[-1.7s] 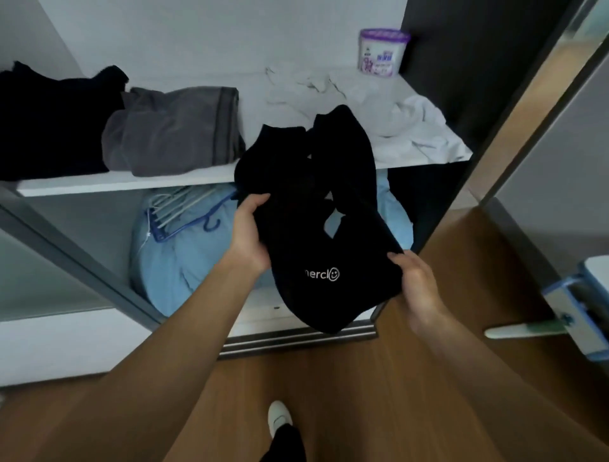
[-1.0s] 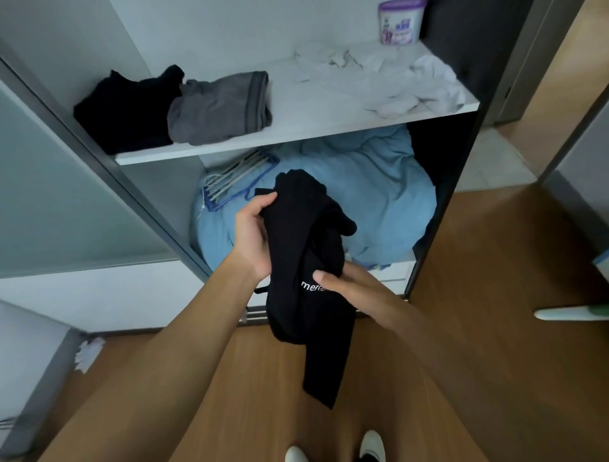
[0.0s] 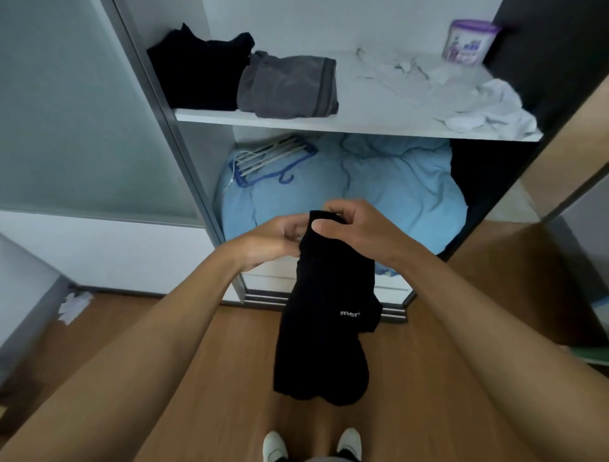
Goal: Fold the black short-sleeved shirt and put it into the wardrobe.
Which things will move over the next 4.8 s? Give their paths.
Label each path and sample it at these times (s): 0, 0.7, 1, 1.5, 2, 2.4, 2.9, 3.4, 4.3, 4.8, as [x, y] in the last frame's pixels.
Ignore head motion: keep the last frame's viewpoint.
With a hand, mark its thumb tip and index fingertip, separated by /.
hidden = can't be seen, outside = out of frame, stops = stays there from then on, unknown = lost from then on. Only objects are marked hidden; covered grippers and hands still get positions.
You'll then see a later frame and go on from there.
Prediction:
black short-sleeved shirt: [325, 307] [339, 304] [332, 301] [336, 281] [317, 310] [319, 305] [327, 293] [314, 300] [319, 276] [328, 311]
left hand: [307, 257]/[334, 229] [315, 285]/[314, 280] [293, 274]/[276, 274] [310, 235]/[316, 264] [323, 248]/[327, 264] [318, 233]/[330, 257] [339, 253]/[333, 238] [327, 223]/[321, 229] [327, 221]/[322, 237] [328, 244]/[316, 258]
right hand: [316, 222]/[331, 232] [349, 231]/[338, 228] [363, 230]/[355, 225] [365, 232]/[362, 232] [336, 257]/[327, 247] [329, 257]/[323, 232] [346, 245]/[331, 232] [351, 250]/[364, 261] [338, 220]/[341, 228] [337, 247]/[336, 216]

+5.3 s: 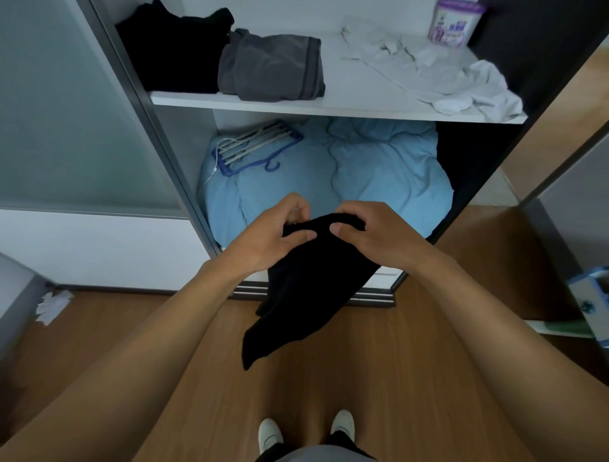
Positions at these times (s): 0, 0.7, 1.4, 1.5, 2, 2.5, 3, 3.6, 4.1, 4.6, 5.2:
black short-sleeved shirt: [312, 278] [318, 283] [315, 303] [315, 308] [322, 320] [328, 311] [315, 308] [319, 306] [310, 313] [303, 306] [321, 321]
left hand: [314, 231]/[308, 222] [311, 241]/[308, 232] [301, 338]/[303, 316] [290, 335]/[295, 328] [248, 317]/[250, 316] [258, 332]/[261, 321] [248, 328]/[251, 318] [234, 302]/[235, 301] [230, 270]/[230, 274] [224, 253]/[226, 258] [272, 248]/[276, 252]
right hand: [331, 223]/[332, 228] [337, 218]/[332, 227] [333, 240]/[324, 256] [333, 244]/[336, 259] [318, 288]/[338, 291] [308, 265]/[301, 262] [312, 265]/[328, 271] [320, 264]/[319, 268] [338, 283]/[322, 290] [289, 272]/[307, 287] [294, 296]/[307, 305]

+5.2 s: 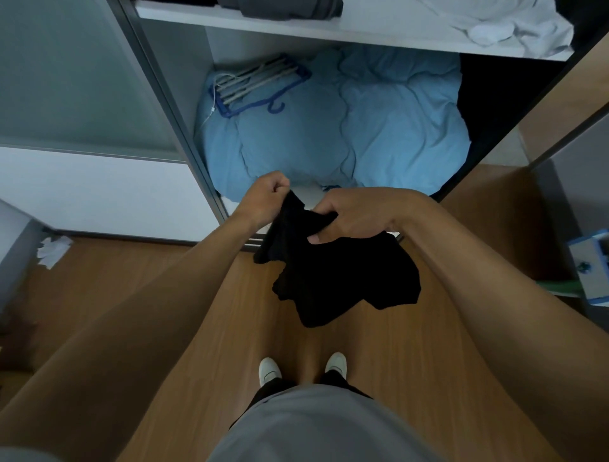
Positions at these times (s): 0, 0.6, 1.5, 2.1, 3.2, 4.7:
black short-sleeved shirt: [331, 265] [333, 263] [307, 233] [305, 231] [304, 246] [312, 242]
left hand: [280, 190]/[284, 194] [307, 237]/[318, 235] [292, 190]/[302, 191] [290, 178]/[303, 185] [295, 183]/[307, 201] [283, 197]/[282, 203]
right hand: [305, 237]/[320, 245] [307, 210]/[318, 225] [347, 180]/[335, 210] [343, 206]/[337, 199] [323, 229]/[325, 211] [361, 208]/[351, 214]

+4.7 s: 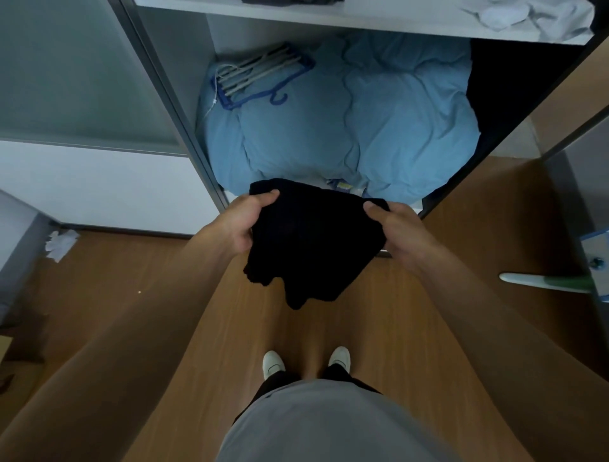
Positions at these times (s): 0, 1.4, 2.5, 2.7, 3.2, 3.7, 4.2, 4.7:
black short-sleeved shirt: [312, 238] [318, 260] [309, 237] [307, 245] [313, 255] [308, 250] [302, 235] [298, 237]
left hand: [282, 192]/[282, 199] [282, 238]/[288, 230] [267, 191]/[274, 199] [257, 187]/[278, 202] [260, 250]/[262, 243] [278, 228]/[282, 227] [269, 234]/[277, 217] [246, 238]/[250, 223]
right hand: [364, 204]/[353, 209] [350, 228]/[357, 240] [363, 202]/[351, 201] [366, 197]/[351, 205] [383, 185]/[370, 211] [355, 210]/[344, 213] [358, 231]/[354, 234] [375, 207]/[362, 209]

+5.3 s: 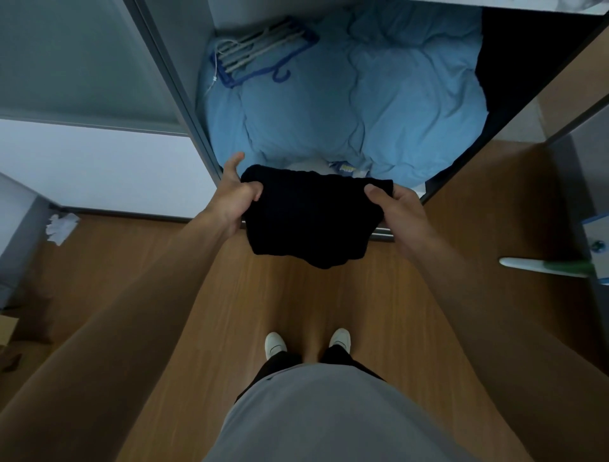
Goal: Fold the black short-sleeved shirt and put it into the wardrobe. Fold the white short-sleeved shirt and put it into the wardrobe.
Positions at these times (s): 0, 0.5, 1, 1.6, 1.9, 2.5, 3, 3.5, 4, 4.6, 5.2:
black short-sleeved shirt: [314, 213] [323, 217] [299, 192] [280, 119] [269, 86] outside outside outside outside outside outside
white short-sleeved shirt: [576, 5] [576, 5] [576, 5] [576, 5] [576, 5] [576, 5] [576, 5] [576, 5] [576, 5] [576, 5] outside
left hand: [257, 199]/[251, 157] [289, 214]/[287, 178] [252, 166]/[265, 140] [210, 109]/[213, 105] [216, 63]/[233, 77] outside outside outside outside outside outside
right hand: [366, 187]/[358, 189] [370, 183]/[378, 188] [323, 188]/[331, 171] [338, 73]/[330, 67] [340, 14]/[333, 16] outside outside outside outside outside outside

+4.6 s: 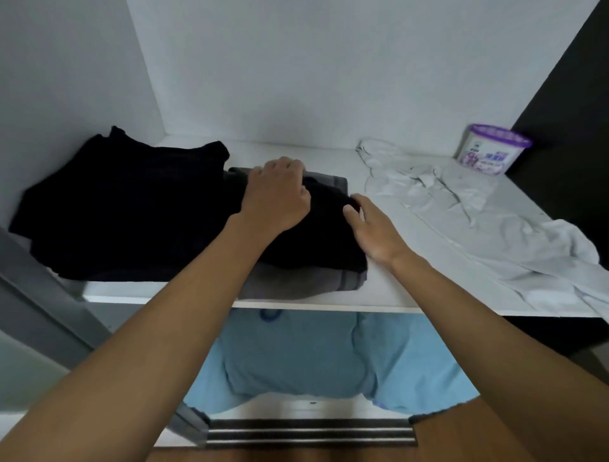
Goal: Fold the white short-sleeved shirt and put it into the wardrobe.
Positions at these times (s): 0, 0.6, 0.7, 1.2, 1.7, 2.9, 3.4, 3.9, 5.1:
black short-sleeved shirt: [309, 231] [295, 216] stops
white short-sleeved shirt: [485, 224] [569, 232] [590, 238] outside outside outside outside outside outside
left hand: [301, 184]/[300, 173] [466, 233]/[454, 241] [483, 228]/[469, 250] [512, 271]/[544, 267] outside outside outside outside outside
right hand: [345, 207]/[343, 204] [531, 243]/[537, 251] [551, 235]/[558, 246] [578, 319]/[568, 323] [516, 424]/[509, 413] outside outside outside outside

